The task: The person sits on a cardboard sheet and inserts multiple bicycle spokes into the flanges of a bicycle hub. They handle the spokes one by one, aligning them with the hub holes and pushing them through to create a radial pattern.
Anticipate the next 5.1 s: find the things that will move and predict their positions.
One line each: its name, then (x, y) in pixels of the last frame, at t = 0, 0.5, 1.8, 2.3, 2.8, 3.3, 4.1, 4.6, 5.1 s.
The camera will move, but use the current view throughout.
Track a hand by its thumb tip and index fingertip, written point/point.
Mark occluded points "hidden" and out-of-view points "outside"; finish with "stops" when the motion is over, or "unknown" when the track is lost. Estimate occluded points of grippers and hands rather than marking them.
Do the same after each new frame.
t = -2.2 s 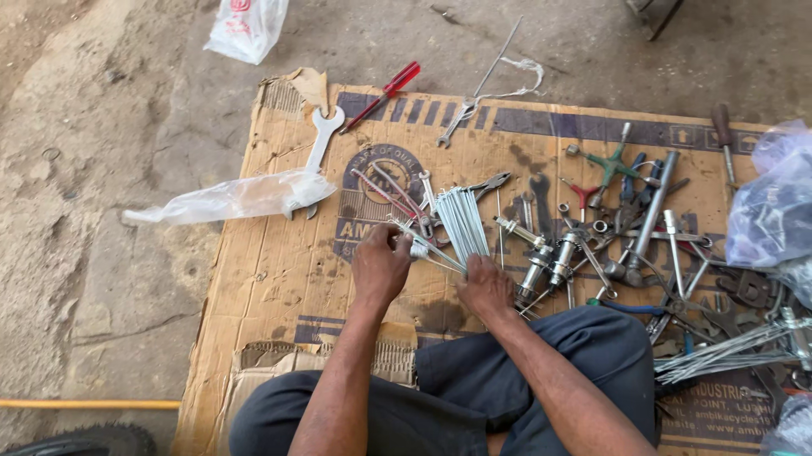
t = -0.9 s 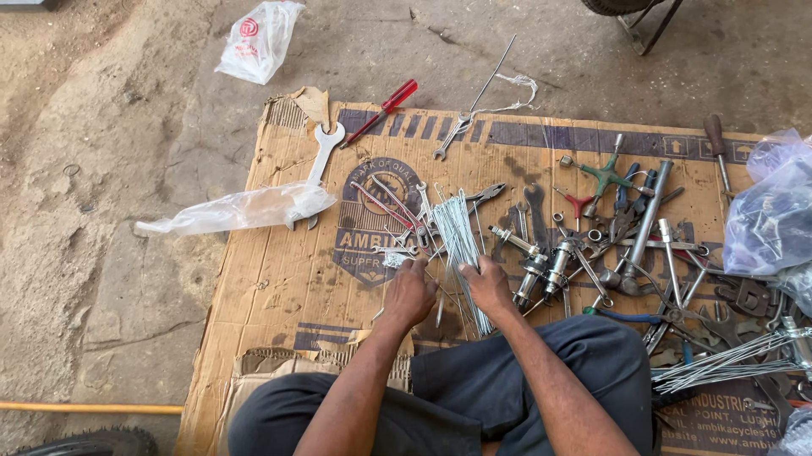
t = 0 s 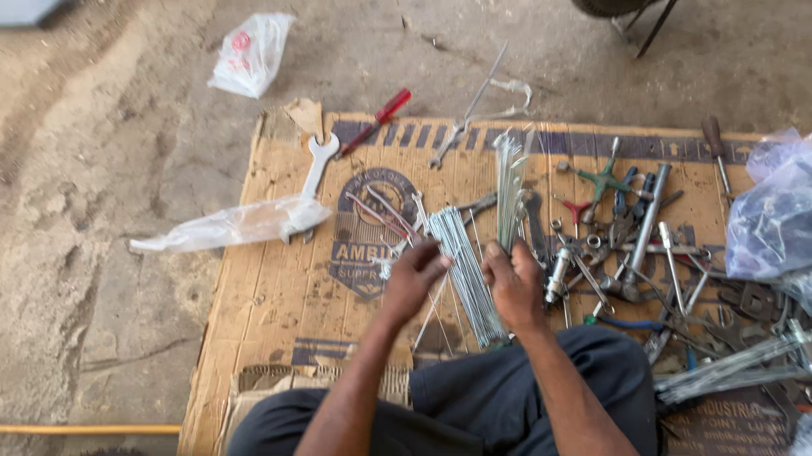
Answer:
bundle of silver bicycle spokes: (509, 215) (443, 270) (544, 216) (505, 236) (429, 284) (510, 220) (486, 226) (436, 244) (462, 238)
silver bicycle hub: (530, 287) (530, 287) hidden (382, 277) (345, 252) (354, 248) (371, 249) (356, 245) (330, 248)
left hand: (449, 256)/(439, 240) (466, 279)/(446, 270) (530, 290)/(519, 280) (388, 248)/(384, 241) (379, 231)/(373, 222) (387, 235)/(386, 230) (408, 239)/(403, 236) (394, 237)/(389, 232) (367, 233)/(364, 229)
right hand: (491, 250)/(485, 249) (426, 298)/(425, 283) (531, 242)/(525, 236) (489, 268)/(474, 262) (416, 292)/(416, 285) (464, 261)/(460, 249) (432, 245)/(435, 237) (430, 265)/(431, 260) (445, 260)/(443, 259)

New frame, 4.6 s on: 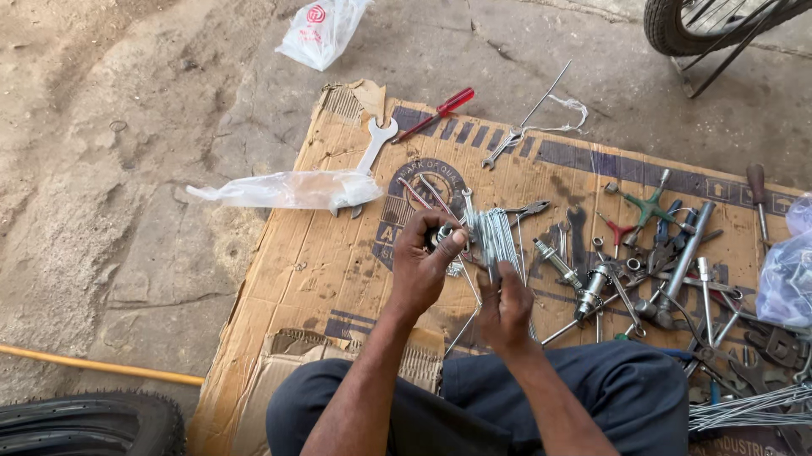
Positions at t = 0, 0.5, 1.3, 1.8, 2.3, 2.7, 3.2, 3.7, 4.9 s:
bundle of silver bicycle spokes: (490, 253) (504, 252) (501, 248) (550, 307) (687, 310) (667, 269) (659, 288) (669, 302) (732, 339)
silver bicycle hub: (443, 238) (423, 236) (435, 242) (442, 248) (463, 227) (460, 228) (470, 229) (479, 235) (500, 261)
left hand: (462, 238)/(455, 232) (438, 229)/(433, 224) (455, 236)/(442, 228) (466, 241)/(466, 229) (499, 221)/(498, 204) (490, 224)/(488, 220) (506, 223)/(494, 216) (517, 232)/(504, 223) (545, 264)/(534, 251)
right hand: (480, 273)/(481, 268) (484, 271)/(480, 270) (492, 278)/(490, 285) (526, 338)/(521, 336) (573, 297)/(553, 288) (567, 249)/(551, 236) (553, 253)/(545, 240) (551, 259)/(540, 248) (591, 291)/(574, 274)

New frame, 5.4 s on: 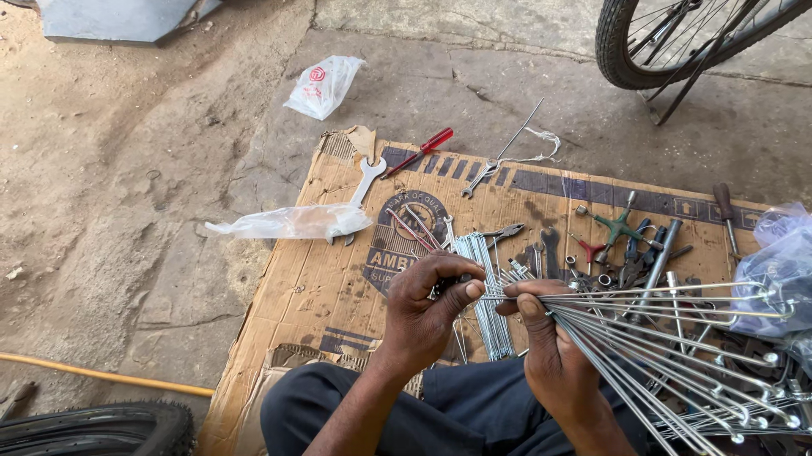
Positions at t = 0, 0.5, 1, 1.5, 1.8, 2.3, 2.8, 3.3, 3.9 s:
bundle of silver bicycle spokes: (641, 345) (630, 351) (642, 372) (540, 381) (596, 356) (675, 375) (659, 369) (657, 360) (635, 352)
silver bicycle hub: (447, 286) (449, 293) (454, 317) (457, 320) (456, 318) (456, 318) (461, 317) (450, 297) (460, 302)
left hand: (483, 286)/(478, 275) (484, 294)/(480, 281) (489, 318)/(487, 300) (492, 316)/(496, 299) (492, 314)/(496, 295) (494, 312)/(495, 294) (496, 312)/(498, 292) (476, 297)/(473, 277) (493, 300)/(477, 289)
right hand: (525, 302)/(511, 288) (522, 310)/(507, 298) (527, 329)/(516, 314) (503, 349)/(499, 325) (529, 339)/(520, 322) (560, 335)/(546, 313) (536, 328)/(521, 309) (548, 321)/(536, 311) (527, 317)/(513, 303)

